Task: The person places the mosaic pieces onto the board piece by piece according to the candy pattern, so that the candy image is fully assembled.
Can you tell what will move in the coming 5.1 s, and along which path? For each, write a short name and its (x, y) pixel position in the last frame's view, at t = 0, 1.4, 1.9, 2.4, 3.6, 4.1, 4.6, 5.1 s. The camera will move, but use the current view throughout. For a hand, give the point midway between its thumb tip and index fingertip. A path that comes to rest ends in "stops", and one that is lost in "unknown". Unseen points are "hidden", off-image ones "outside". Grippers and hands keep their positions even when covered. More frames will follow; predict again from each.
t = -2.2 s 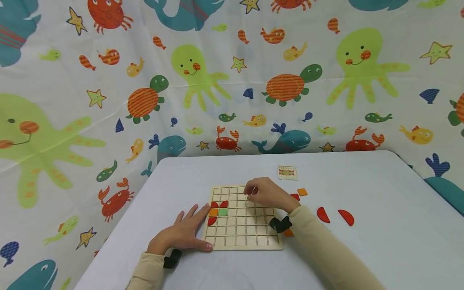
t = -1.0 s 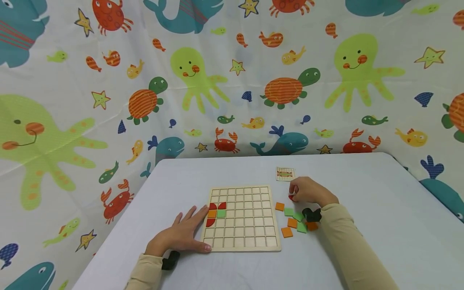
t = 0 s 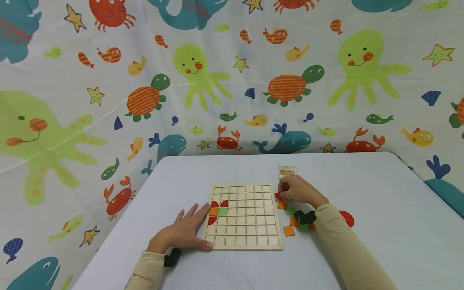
red quarter-circle tile: (278, 196) (226, 213) (222, 220) stops
right hand: (276, 196) (223, 213) (218, 218) (220, 218) (235, 200) (266, 180) (286, 184) (296, 193)

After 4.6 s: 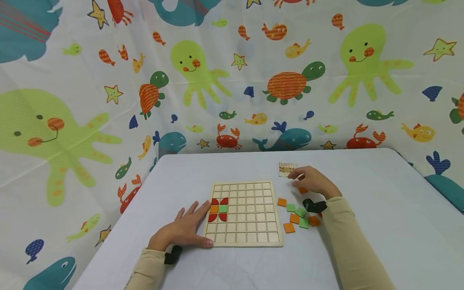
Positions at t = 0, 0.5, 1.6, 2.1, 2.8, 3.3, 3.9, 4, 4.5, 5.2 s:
orange square tile: (303, 190) (302, 189) (297, 192) (293, 192) (282, 190) (273, 190) (261, 190) (259, 191) (251, 192) (240, 194)
right hand: (287, 182) (297, 191) (293, 191) (288, 189) (279, 188) (271, 188) (259, 189) (257, 189) (249, 191) (237, 192)

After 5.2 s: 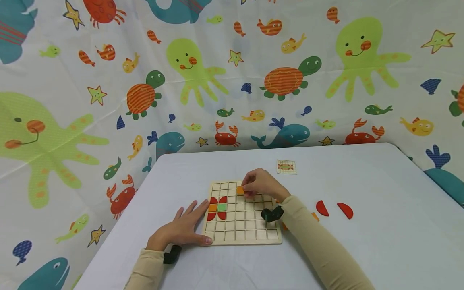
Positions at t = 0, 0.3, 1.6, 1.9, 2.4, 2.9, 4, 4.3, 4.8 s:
orange square tile: (241, 190) (237, 193) (231, 199) stops
right hand: (238, 189) (234, 192) (228, 198) (228, 198) (233, 193) (247, 190) (281, 198) (284, 204) (285, 205)

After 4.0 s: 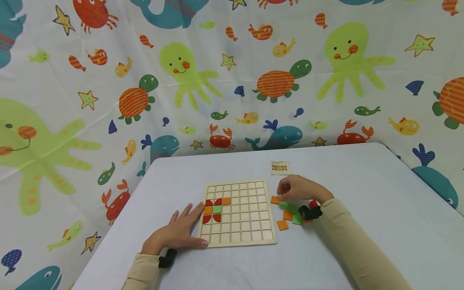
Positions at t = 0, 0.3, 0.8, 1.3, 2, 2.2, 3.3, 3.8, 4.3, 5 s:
green square tile: (283, 205) (283, 205) (282, 204) (279, 200) (269, 197) (264, 197) (238, 194) (229, 193) (225, 197) (225, 207)
right hand: (275, 199) (278, 204) (279, 205) (274, 199) (267, 194) (262, 194) (235, 192) (226, 193) (221, 196) (221, 203)

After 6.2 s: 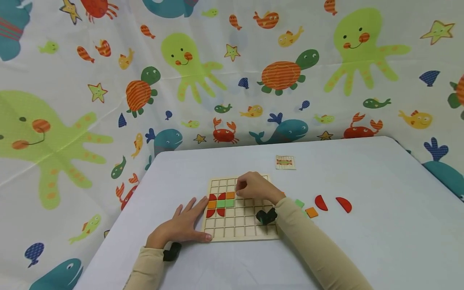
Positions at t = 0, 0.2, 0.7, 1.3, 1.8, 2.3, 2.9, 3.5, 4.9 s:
orange square tile: (280, 195) (280, 195) (280, 195) (280, 195) (279, 195) (278, 191) (276, 187) (267, 183) (239, 198)
right hand: (234, 195) (241, 191) (256, 187) (273, 193) (276, 197) (275, 192) (274, 184) (266, 182) (238, 198)

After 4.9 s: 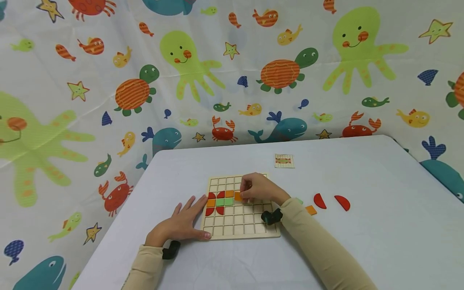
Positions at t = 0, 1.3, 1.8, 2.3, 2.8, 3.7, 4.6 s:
orange square tile: (239, 197) (227, 208) (230, 207) (230, 207) (229, 212) stops
right hand: (237, 196) (225, 206) (227, 205) (228, 204) (238, 195) (282, 193) (282, 205)

